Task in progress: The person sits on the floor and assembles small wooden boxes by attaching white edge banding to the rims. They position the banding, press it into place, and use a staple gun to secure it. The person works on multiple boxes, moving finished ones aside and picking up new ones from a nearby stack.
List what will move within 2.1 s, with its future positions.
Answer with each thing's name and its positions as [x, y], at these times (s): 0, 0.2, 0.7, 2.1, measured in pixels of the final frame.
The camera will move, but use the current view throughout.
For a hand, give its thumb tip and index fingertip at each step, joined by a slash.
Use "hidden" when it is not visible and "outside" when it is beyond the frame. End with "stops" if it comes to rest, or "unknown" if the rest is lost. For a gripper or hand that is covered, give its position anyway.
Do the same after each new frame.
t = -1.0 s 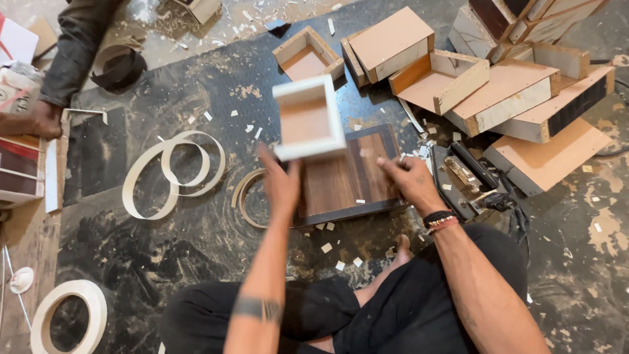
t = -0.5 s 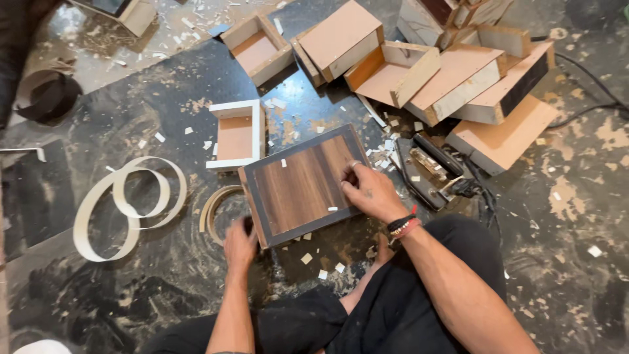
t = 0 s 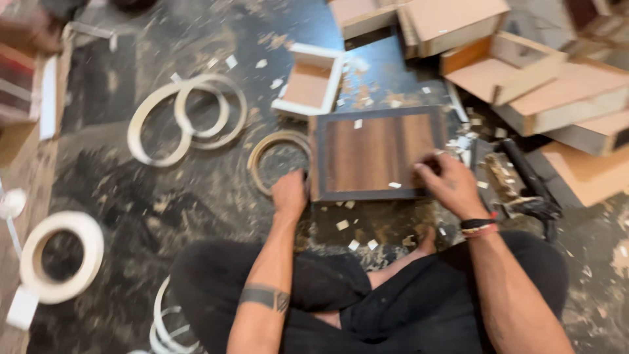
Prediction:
tan coil of edge banding: [280, 163] [276, 159] [269, 146] [251, 177]
left hand: [305, 177]/[304, 177] [299, 169]/[302, 171] [248, 137]/[254, 135] [293, 171]/[288, 154]
right hand: [417, 166]/[419, 166] [421, 167]/[426, 165] [419, 167]/[425, 164] outside

